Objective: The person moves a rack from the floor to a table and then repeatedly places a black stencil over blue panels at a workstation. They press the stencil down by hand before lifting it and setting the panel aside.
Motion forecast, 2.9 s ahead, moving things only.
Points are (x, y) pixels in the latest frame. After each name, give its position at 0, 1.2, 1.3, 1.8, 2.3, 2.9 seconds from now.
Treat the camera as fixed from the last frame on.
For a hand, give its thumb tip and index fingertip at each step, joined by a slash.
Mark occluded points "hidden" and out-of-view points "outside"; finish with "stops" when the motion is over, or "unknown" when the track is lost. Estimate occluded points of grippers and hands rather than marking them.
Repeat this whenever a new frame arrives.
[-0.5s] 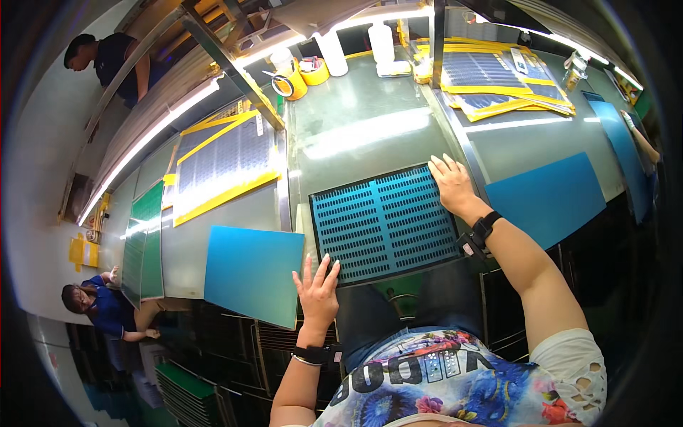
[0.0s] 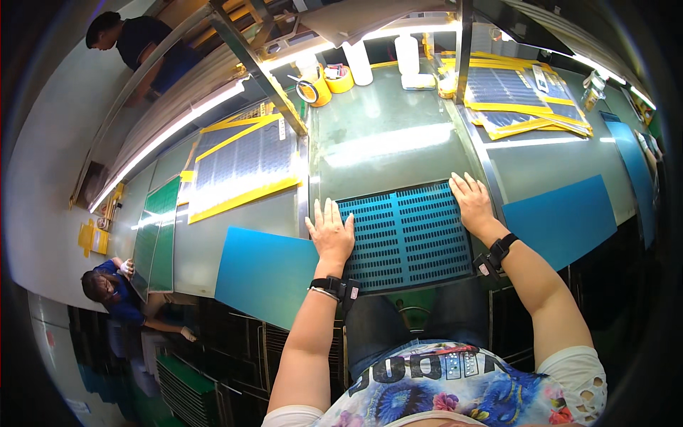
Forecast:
blue panel with black pattern on one side: (401, 237) (408, 221) (422, 208) (411, 228) stops
blue panel with black pattern on one side: (267, 274) (267, 274) (267, 274) (270, 274) (254, 250) (255, 309)
left hand: (352, 218)/(333, 202) (247, 321)/(242, 321) (249, 324)/(252, 324) (275, 306)/(277, 301) (280, 304)/(288, 291) (258, 343)/(269, 311)
right hand: (462, 200)/(454, 179) (498, 229)/(487, 228) (509, 216)/(501, 215) (482, 174)/(480, 169) (327, 262)/(315, 258) (312, 341)/(307, 335)

